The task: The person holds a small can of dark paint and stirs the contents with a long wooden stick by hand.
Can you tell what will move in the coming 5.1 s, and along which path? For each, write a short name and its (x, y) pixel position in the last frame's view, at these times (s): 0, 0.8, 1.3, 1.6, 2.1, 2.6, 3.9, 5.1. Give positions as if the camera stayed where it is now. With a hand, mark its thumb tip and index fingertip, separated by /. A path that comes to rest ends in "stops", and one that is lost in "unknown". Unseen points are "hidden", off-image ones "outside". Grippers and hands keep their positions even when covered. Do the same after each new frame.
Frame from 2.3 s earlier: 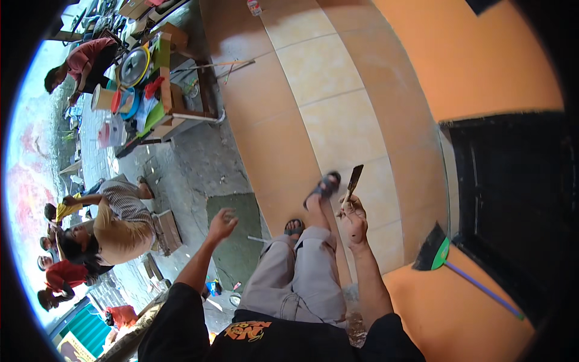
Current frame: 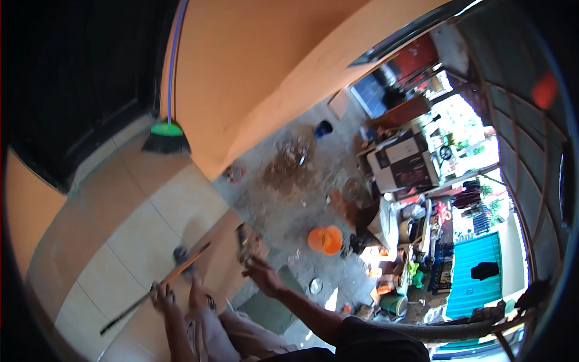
small paintbrush: (243, 245) (347, 214) (346, 182) (354, 163) (364, 126) (379, 109) (361, 93) (314, 109)
long wooden stick: (161, 285) (312, 196) (342, 173) (360, 149) (383, 106) (398, 94) (388, 82) (333, 104)
left hand: (158, 287)/(152, 282) (283, 210)/(275, 216) (326, 178)/(322, 181) (341, 156)/(339, 160) (359, 121)/(355, 126) (371, 107)/(366, 117) (361, 96)/(359, 99) (316, 112)/(312, 114)
right hand: (246, 262)/(239, 253) (341, 218)/(338, 218) (345, 185)/(342, 185) (353, 164)/(350, 165) (367, 131)/(363, 131) (382, 114)/(375, 114) (369, 101)/(364, 104) (324, 112)/(324, 111)

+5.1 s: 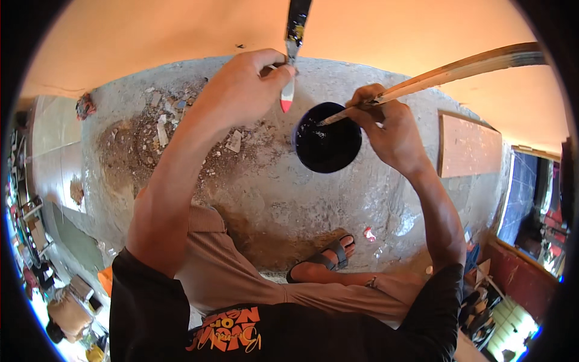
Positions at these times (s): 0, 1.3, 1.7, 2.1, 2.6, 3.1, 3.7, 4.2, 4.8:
small paintbrush: (292, 54) (291, 53) (283, 52) (283, 51) (286, 62) (283, 63) (283, 65) (285, 68) (280, 69)
long wooden stick: (412, 86) (437, 121) (437, 117) (428, 122) (432, 120) (434, 122) (418, 122) (418, 124) (417, 149)
left hand: (285, 69)/(278, 73) (287, 69)/(283, 69) (281, 69)/(276, 70) (281, 68)/(277, 69) (281, 80)/(274, 82) (278, 83)/(268, 85) stops
right hand: (355, 104)/(356, 98) (367, 134)/(372, 130) (364, 123)/(367, 120) (355, 124)/(357, 121) (362, 120)/(364, 118) (360, 125)/(360, 122) (344, 133)/(346, 130) (338, 129)/(345, 129) (347, 125)/(352, 124)

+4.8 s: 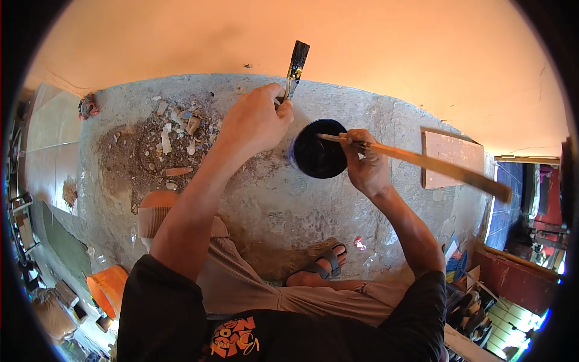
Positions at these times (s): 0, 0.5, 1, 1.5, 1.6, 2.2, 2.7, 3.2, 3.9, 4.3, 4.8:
small paintbrush: (290, 87) (284, 102) (278, 154) (282, 173) (282, 174) (281, 174) (283, 174) (286, 174) (284, 175) (284, 174) (289, 173)
long wooden stick: (403, 156) (417, 136) (407, 157) (406, 182) (401, 174) (403, 174) (414, 167) (422, 166) (414, 168) (422, 170) (420, 182)
blue can of dark paint: (320, 148) (320, 148) (318, 159) (318, 163) (317, 163) (313, 159) (316, 160) (319, 159) (319, 161) (319, 161) (323, 163)
left hand: (287, 102)/(278, 104) (281, 116)/(274, 112) (300, 179)/(275, 152) (321, 190)/(286, 159) (322, 188)/(287, 157) (322, 183)/(293, 152) (324, 186)/(296, 153) (326, 184)/(296, 153) (327, 180)/(294, 149) (325, 179)/(296, 152) (329, 183)/(296, 147)
right hand: (343, 137)/(348, 137) (359, 134)/(362, 133) (346, 139)/(352, 137) (339, 168)/(348, 176) (335, 166)/(341, 172) (337, 158)/(341, 163) (347, 167)/(355, 177) (355, 147)/(360, 154) (366, 148)/(365, 168) (379, 144)/(378, 164) (382, 156)/(378, 175)

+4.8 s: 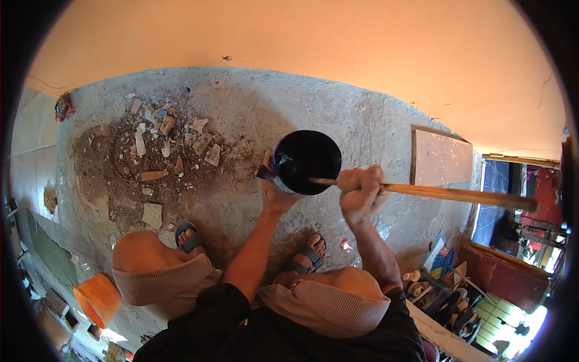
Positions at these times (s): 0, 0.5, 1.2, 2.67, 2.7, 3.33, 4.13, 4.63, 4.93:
long wooden stick: (414, 190) (407, 160) (417, 192) (413, 186) (409, 184) (410, 178) (412, 191) (413, 184) (420, 192)
right hand: (373, 161)/(368, 181) (351, 139)/(349, 155) (364, 159)/(361, 180) (354, 159)/(355, 181) (349, 159)/(350, 181) (358, 150)/(354, 168) (359, 151)/(351, 168) (352, 153)/(350, 175) (361, 158)/(359, 178)

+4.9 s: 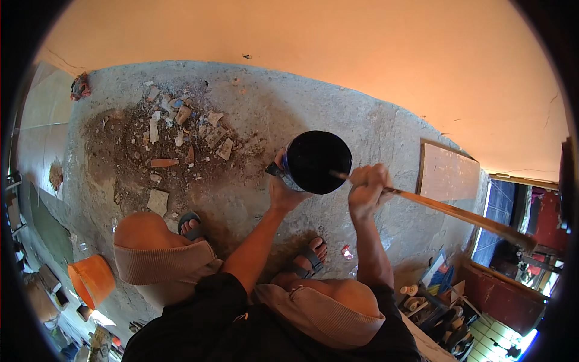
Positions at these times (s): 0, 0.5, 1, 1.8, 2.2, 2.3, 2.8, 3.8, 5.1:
long wooden stick: (425, 201) (397, 212) (402, 206) (407, 188) (410, 191) (415, 197) (410, 213) (409, 219) (421, 189)
right hand: (371, 163)/(367, 183) (354, 165)/(342, 180) (363, 166)/(351, 182) (356, 149)/(350, 169) (358, 149)/(352, 169) (369, 157)/(360, 176) (360, 168)/(352, 183) (362, 179)/(356, 196) (372, 149)/(367, 168)

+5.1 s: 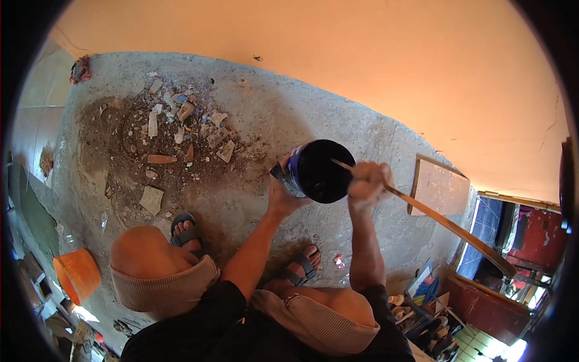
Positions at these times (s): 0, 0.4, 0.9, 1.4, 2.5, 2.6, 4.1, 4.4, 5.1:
long wooden stick: (418, 205) (417, 212) (414, 211) (420, 208) (403, 243) (400, 237) (408, 236) (407, 239) (413, 229)
blue can of dark paint: (320, 172) (316, 169) (314, 172) (318, 177) (316, 187) (316, 186) (318, 185) stops
left hand: (314, 193)/(287, 154) (314, 194)/(292, 152) (311, 194)/(289, 154) (309, 199)/(288, 159) (309, 207)/(294, 163) stops
right hand: (376, 165)/(369, 182) (371, 164)/(364, 181) (365, 171)/(360, 189) (374, 169)/(368, 188) (365, 204)/(355, 219) (367, 196)/(357, 211) (373, 197)/(365, 211) (367, 197)/(361, 210) (374, 189)/(366, 200)

